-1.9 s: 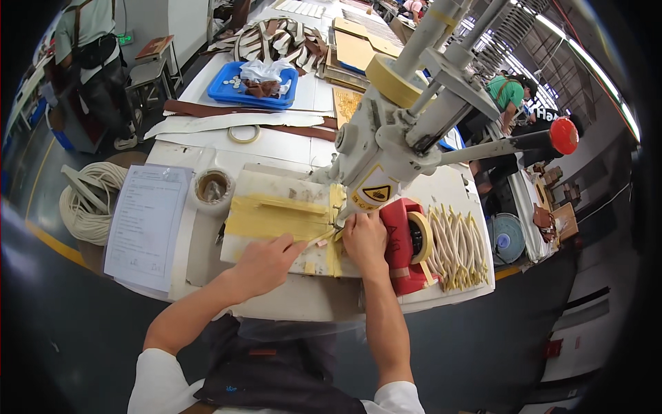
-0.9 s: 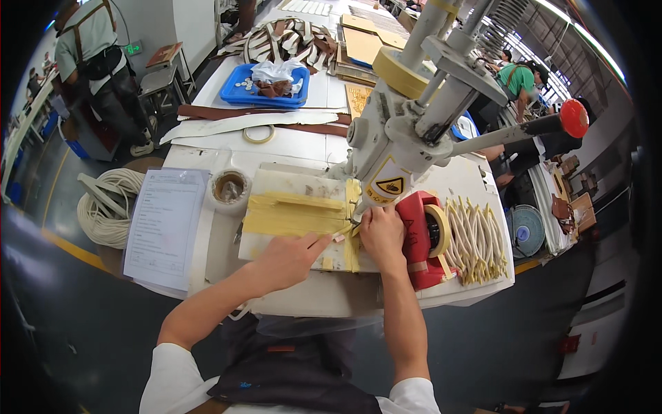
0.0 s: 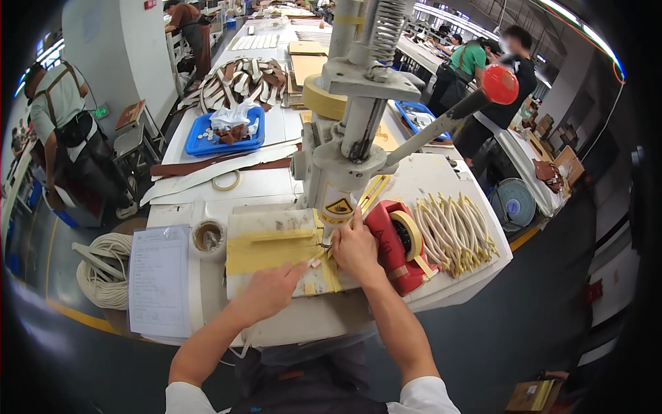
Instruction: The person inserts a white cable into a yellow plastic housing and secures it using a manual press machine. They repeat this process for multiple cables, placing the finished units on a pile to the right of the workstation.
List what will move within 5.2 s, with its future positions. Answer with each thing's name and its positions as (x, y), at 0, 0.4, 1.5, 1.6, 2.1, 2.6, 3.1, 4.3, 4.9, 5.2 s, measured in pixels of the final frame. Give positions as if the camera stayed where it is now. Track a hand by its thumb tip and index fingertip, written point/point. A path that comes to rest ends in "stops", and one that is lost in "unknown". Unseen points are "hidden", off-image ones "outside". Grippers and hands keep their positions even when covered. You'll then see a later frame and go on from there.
long white cord: (309, 263) (309, 262) (310, 263) (308, 264) (295, 262) (286, 257) (285, 257) (280, 260) (279, 268) (290, 298)
short cord piece with taped tips: hidden hidden hidden hidden (340, 235) (340, 235) (346, 221) (490, 236) (474, 231) hidden
press lever with red knob: (447, 121) (447, 121) (441, 137) (433, 174) (445, 150) (435, 126) stops
left hand: (291, 283)/(302, 266) (291, 282)/(302, 265) (293, 283)/(304, 264) (292, 284)/(302, 265) (291, 277)/(297, 256) (282, 272)/(285, 253) (280, 272)/(283, 253) (280, 267)/(278, 252) (284, 273)/(282, 256) (289, 306)/(289, 294)
right hand: (337, 234)/(342, 224) (336, 231)/(340, 226) (531, 79)/(504, 91) (547, 171)/(522, 194) (543, 115)/(497, 102) (345, 251)/(343, 235) (330, 248)/(322, 234) (487, 235)/(493, 236) (476, 242)/(478, 237) (374, 311)/(372, 299)

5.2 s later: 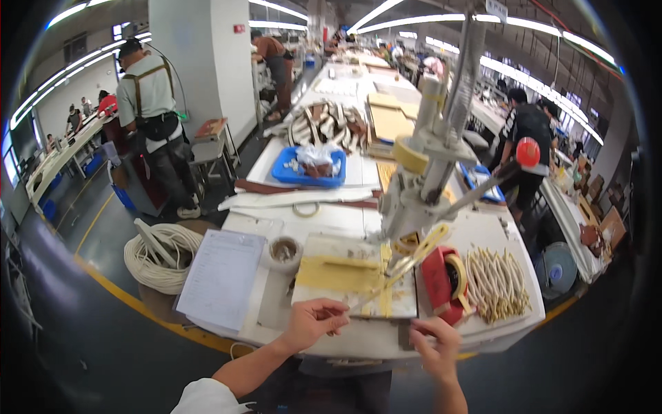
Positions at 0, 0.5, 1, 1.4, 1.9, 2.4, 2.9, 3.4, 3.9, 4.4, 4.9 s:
long white cord: (346, 313) (309, 354) (302, 314) (311, 291) (310, 292) (309, 292) (297, 295) (322, 328) (346, 349) (357, 341) (378, 342)
strip of yellow tape: hidden hidden hidden hidden hidden hidden hidden hidden (464, 312) (463, 319) (390, 368)
left hand: (345, 319)/(346, 309) (297, 357)/(295, 349) (278, 320)/(278, 310) (282, 291)/(280, 288) (283, 294)/(285, 288) (285, 293)/(285, 288) (275, 292)/(276, 290) (305, 331)/(308, 335) (323, 353)/(326, 357) (336, 346)/(338, 350) (364, 347)/(368, 348)
right hand: (415, 336)/(416, 324) (338, 357)/(338, 352) (374, 329)/(376, 324) (365, 305)/(370, 302) (369, 304)/(376, 301) (368, 304)/(377, 299) (390, 317)/(401, 302) (467, 300)/(464, 307) (474, 304)/(465, 304) (463, 325)/(463, 332) (392, 365)/(394, 369)

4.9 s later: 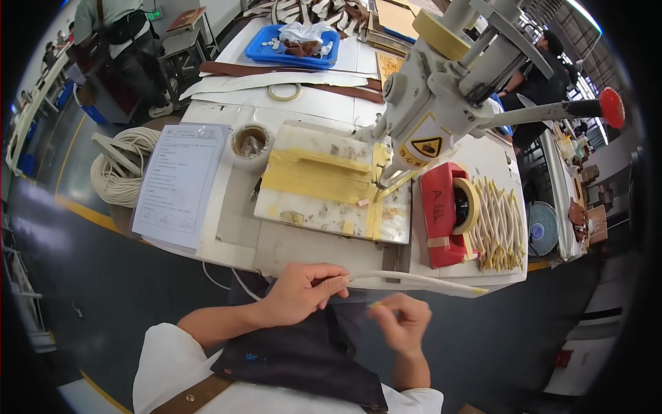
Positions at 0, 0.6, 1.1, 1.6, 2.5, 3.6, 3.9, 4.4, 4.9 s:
long white cord: (362, 275) (365, 286) (363, 300) (366, 293) (377, 313) (348, 293) (351, 297) (366, 319) (356, 299)
strip of yellow tape: (372, 307) (353, 288) (347, 300) (352, 293) (375, 308) (338, 293) (345, 298) (363, 316) (354, 302)
left hand: (345, 280)/(350, 279) (345, 291)/(352, 281) (343, 298)/(341, 292) (348, 303)/(346, 292) (360, 319)/(360, 319) (333, 299)/(337, 285) (338, 307)/(331, 303) (349, 325)/(344, 328) (329, 301)/(340, 289)
right hand: (376, 305)/(377, 309) (353, 293)/(358, 299) (350, 302)/(364, 296) (362, 285)/(364, 282) (364, 282)/(367, 268) (350, 298)/(350, 285) (357, 295)/(353, 287) (360, 287)/(371, 270) (366, 314)/(348, 290)

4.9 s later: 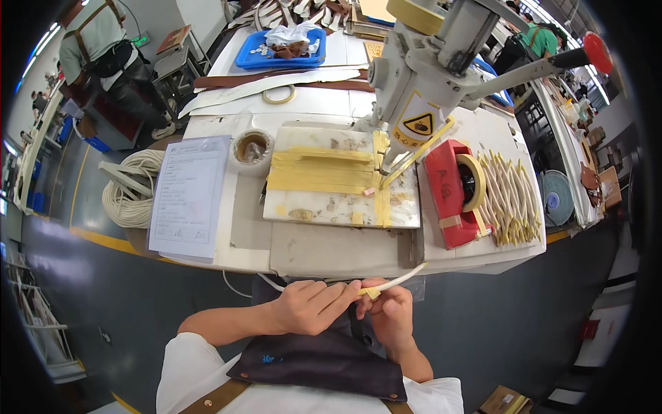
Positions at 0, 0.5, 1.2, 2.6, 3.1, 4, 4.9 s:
long white cord: (372, 290) (360, 287) (359, 277) (352, 198) (362, 192) stops
strip of yellow tape: (370, 293) (354, 289) (353, 279) (368, 191) (376, 186) stops
left hand: (345, 295)/(355, 282) (346, 292)/(344, 296) (327, 292)/(328, 304) (336, 211)/(340, 199) (344, 211)/(354, 191) (350, 203)/(361, 193) (352, 204)/(363, 194)
right hand: (383, 304)/(363, 282) (355, 291)/(353, 282) (416, 248)/(409, 215) (399, 172)/(406, 169) (401, 172)/(406, 159) (397, 170)/(403, 167) (394, 174)/(399, 165)

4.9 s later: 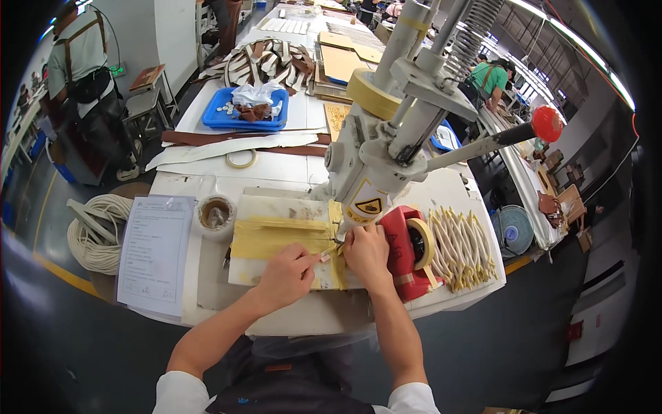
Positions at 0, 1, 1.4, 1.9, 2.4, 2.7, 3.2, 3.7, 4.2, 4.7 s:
long white cord: (323, 255) (316, 255) (314, 253) (298, 247) (291, 241) (292, 239) (276, 289) (287, 318) (295, 320) (318, 324)
short cord piece with taped tips: hidden hidden hidden (350, 230) (351, 219) (346, 227) (359, 360) (294, 329) (304, 321) (354, 303)
press lever with red knob: (484, 147) (482, 172) (456, 232) (473, 145) stops
left hand: (310, 268)/(320, 258) (306, 267)/(317, 258) (301, 268)/(311, 257) (294, 260)/(295, 242) (283, 253)/(287, 240) (285, 250)/(286, 239) (276, 295)/(278, 282) (286, 323)/(287, 312) (293, 327)/(298, 316) (294, 337)/(299, 331)
right hand: (349, 237)/(353, 228) (574, 167)/(535, 150) (494, 321)/(459, 294) (476, 149)/(466, 132) (336, 245)/(333, 235) (340, 245)/(338, 238) (356, 357)/(363, 351) (303, 320)/(302, 300) (306, 316)/(294, 311) (391, 277)/(378, 268)

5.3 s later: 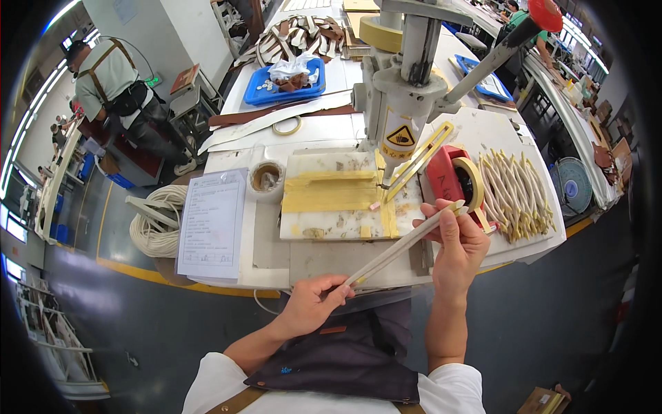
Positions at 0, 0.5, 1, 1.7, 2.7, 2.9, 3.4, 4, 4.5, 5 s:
long white cord: (364, 270) (348, 260) (361, 257) (357, 264) (380, 277) (376, 284) (375, 295) (388, 305) (399, 309) (388, 297)
short cord piece with taped tips: (408, 246) (508, 221) (530, 202) hidden hidden hidden hidden hidden hidden hidden
strip of yellow tape: hidden hidden hidden (484, 211) (388, 312) (367, 298) (367, 300) (382, 308) (394, 308) (388, 303)
left hand: (345, 289)/(353, 283) (319, 289)/(329, 286) (325, 286)/(335, 285) (326, 290)/(337, 289) (361, 296)/(367, 287) (363, 300)/(368, 286) (363, 306)/(368, 295) (380, 317)/(370, 304) (387, 315)/(385, 339) (366, 304)/(370, 288)
right hand: (447, 211)/(435, 201) (549, 215)/(543, 202) (525, 197)/(528, 193) (494, 214)/(485, 216) (387, 313)/(401, 313) (370, 301)/(384, 301) (373, 300)/(384, 298) (395, 298)/(392, 294) (392, 297)/(404, 259) (407, 312)/(392, 290)

